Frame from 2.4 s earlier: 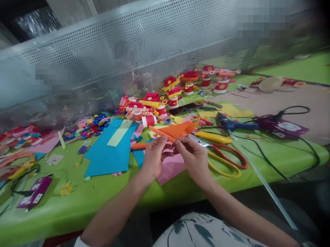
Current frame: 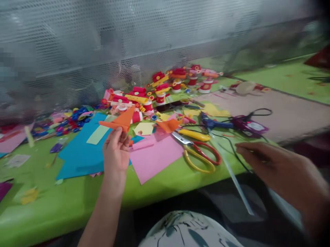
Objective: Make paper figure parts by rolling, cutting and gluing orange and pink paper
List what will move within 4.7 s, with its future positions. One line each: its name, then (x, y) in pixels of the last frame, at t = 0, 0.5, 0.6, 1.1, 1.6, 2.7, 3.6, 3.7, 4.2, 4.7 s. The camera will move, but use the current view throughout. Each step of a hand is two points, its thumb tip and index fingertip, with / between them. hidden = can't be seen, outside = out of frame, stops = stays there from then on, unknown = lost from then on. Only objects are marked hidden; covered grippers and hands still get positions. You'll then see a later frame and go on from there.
partly rolled orange paper: (120, 122) (155, 125) (153, 125) (163, 129) (179, 141) (183, 162) (179, 156) (179, 155) (178, 143) (179, 144)
left hand: (121, 127)/(119, 128) (155, 129)/(152, 129) (153, 129)/(150, 130) (163, 134)/(160, 135) (176, 144)/(175, 143) (167, 168)/(178, 156) (166, 156)/(165, 152) (167, 154)/(164, 150) (164, 147)/(160, 141) (165, 147)/(160, 142)

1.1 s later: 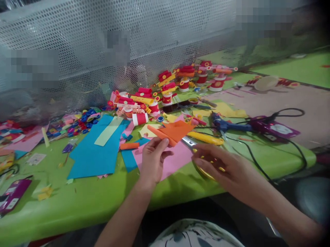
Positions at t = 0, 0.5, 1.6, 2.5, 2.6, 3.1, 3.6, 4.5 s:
partly rolled orange paper: (169, 133) (186, 147) (191, 170) (187, 163) (187, 161) (186, 149) (187, 150) (188, 152)
left hand: (169, 139)/(167, 139) (184, 150)/(183, 149) (173, 177)/(186, 163) (173, 162)/(172, 158) (173, 161)/(170, 155) (171, 154)/(166, 146) (171, 153)/(166, 147) (175, 161)/(178, 152)
right hand: (196, 159)/(192, 151) (190, 153)/(192, 154) (198, 171)/(200, 172) (192, 173)/(195, 167) (192, 173)/(195, 168) (201, 161)/(194, 157) (204, 162)/(196, 162) (202, 159)/(199, 157)

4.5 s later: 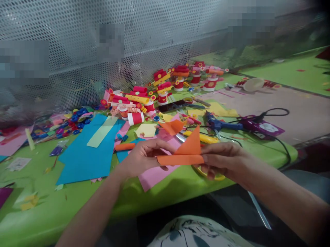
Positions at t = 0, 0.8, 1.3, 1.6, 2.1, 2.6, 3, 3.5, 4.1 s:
partly rolled orange paper: (187, 152) (177, 146) (176, 148) (174, 143) (176, 146) (180, 152) (181, 153) (180, 151) (182, 148)
left hand: (173, 162)/(176, 152) (171, 157)/(178, 148) (174, 158)/(175, 152) (173, 154)/(173, 148) (169, 155)/(166, 150) (173, 161)/(172, 156) (174, 162)/(174, 156) (177, 164)/(172, 156) (166, 154)/(167, 143)
right hand: (200, 158)/(197, 157) (195, 152)/(187, 139) (186, 154)/(181, 152) (187, 151)/(182, 140) (196, 150)/(191, 146) (198, 159)/(194, 157) (197, 161)/(193, 159) (195, 161)/(193, 158) (196, 156)/(194, 155)

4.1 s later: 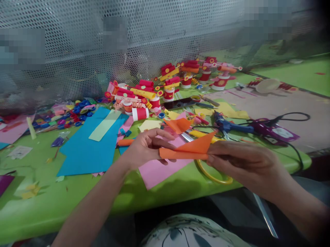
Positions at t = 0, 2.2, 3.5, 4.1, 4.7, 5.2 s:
partly rolled orange paper: (192, 149) (183, 139) (179, 133) (180, 138) (181, 134) (182, 137)
left hand: (175, 154)/(175, 143) (175, 136)/(173, 135) (172, 136)/(170, 137) (177, 141)/(175, 138) (177, 141)/(175, 136) (179, 143)/(178, 138)
right hand: (207, 159)/(204, 157) (193, 146)/(192, 141) (198, 130)/(194, 132) (192, 140)/(192, 133) (194, 135)/(184, 133) (190, 135)/(187, 134)

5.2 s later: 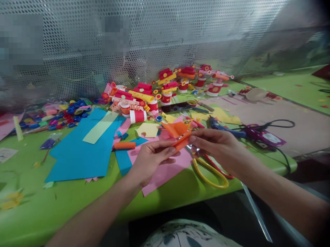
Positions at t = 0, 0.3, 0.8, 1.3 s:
partly rolled orange paper: (180, 141) (181, 140) (182, 138) (169, 131)
left hand: (178, 147)/(176, 142) (178, 146)/(176, 141) (177, 147)/(174, 141) (162, 142)/(161, 137)
right hand: (188, 139)/(186, 138) (186, 143)/(185, 140) (185, 145)/(184, 138) (217, 136)/(214, 133)

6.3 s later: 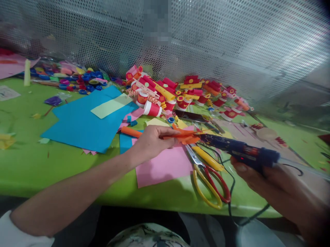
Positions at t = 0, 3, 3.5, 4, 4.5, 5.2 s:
partly rolled orange paper: (182, 135) (187, 134) (187, 134) (188, 132) (188, 131) (195, 136)
left hand: (178, 141)/(182, 135) (181, 142)/(184, 134) (181, 142)/(183, 135) (181, 138)/(180, 131) (182, 138)/(180, 130) (185, 142)/(184, 134)

